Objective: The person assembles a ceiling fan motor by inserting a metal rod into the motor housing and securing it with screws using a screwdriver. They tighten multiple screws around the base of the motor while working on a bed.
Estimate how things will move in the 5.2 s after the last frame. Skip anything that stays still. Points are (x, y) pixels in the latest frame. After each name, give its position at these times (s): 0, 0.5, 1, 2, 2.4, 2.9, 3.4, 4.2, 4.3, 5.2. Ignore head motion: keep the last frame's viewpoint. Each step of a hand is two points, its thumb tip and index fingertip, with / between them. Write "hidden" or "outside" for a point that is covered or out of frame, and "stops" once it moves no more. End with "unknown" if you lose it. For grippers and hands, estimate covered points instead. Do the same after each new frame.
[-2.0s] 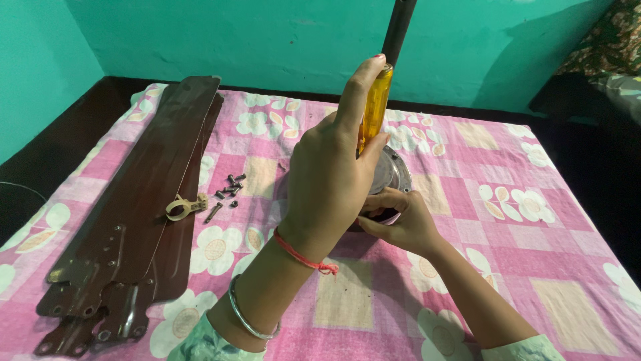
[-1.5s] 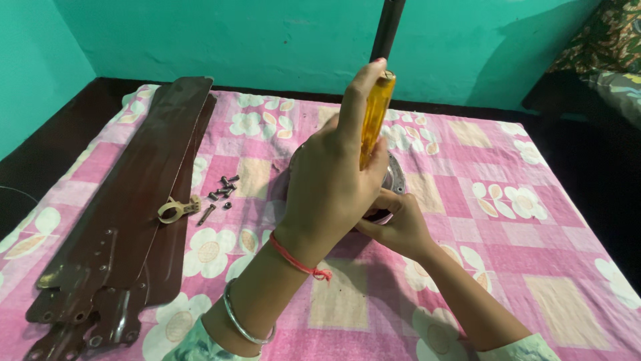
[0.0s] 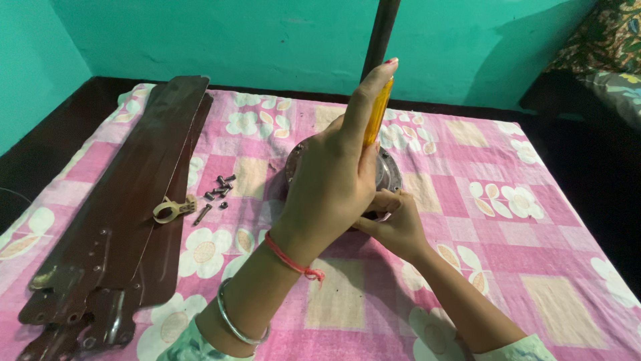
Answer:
yellow-handled screwdriver: (378, 114) (377, 115) (388, 119) (388, 115) (388, 115) (396, 112) (397, 114) (397, 119) (396, 118) (380, 115)
left hand: (379, 136)/(385, 65) (378, 139)/(384, 65) (387, 150)/(386, 79) (380, 152)/(384, 85) (393, 137)/(392, 64) (398, 153)/(398, 74) (395, 145)/(391, 69) (394, 148)/(395, 79) (393, 145)/(394, 78) (382, 141)/(377, 72)
right hand: (350, 221)/(350, 209) (351, 223)/(355, 213) (353, 222)/(359, 216) (354, 221)/(361, 217) (356, 221)/(361, 216) (359, 220)/(363, 218) (359, 219)/(360, 217) (358, 218)/(360, 216) (357, 220)/(363, 219) (353, 222)/(356, 213)

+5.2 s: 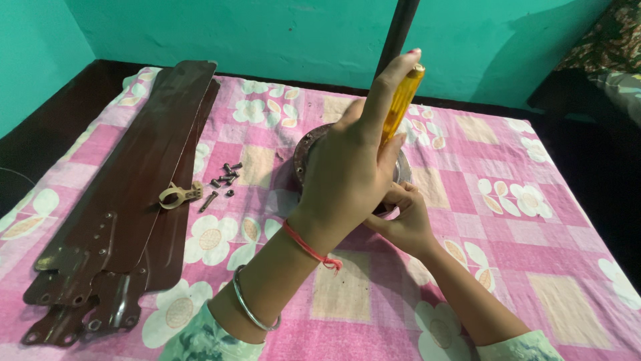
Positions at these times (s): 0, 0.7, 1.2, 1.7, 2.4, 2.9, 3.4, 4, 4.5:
left hand: (400, 133)/(402, 60) (399, 127)/(399, 61) (402, 131)/(416, 60) (408, 139)/(404, 69) (405, 135)/(405, 65) (415, 125)/(409, 61) (409, 124)/(408, 61) (410, 127)/(407, 60) (408, 130)/(407, 61)

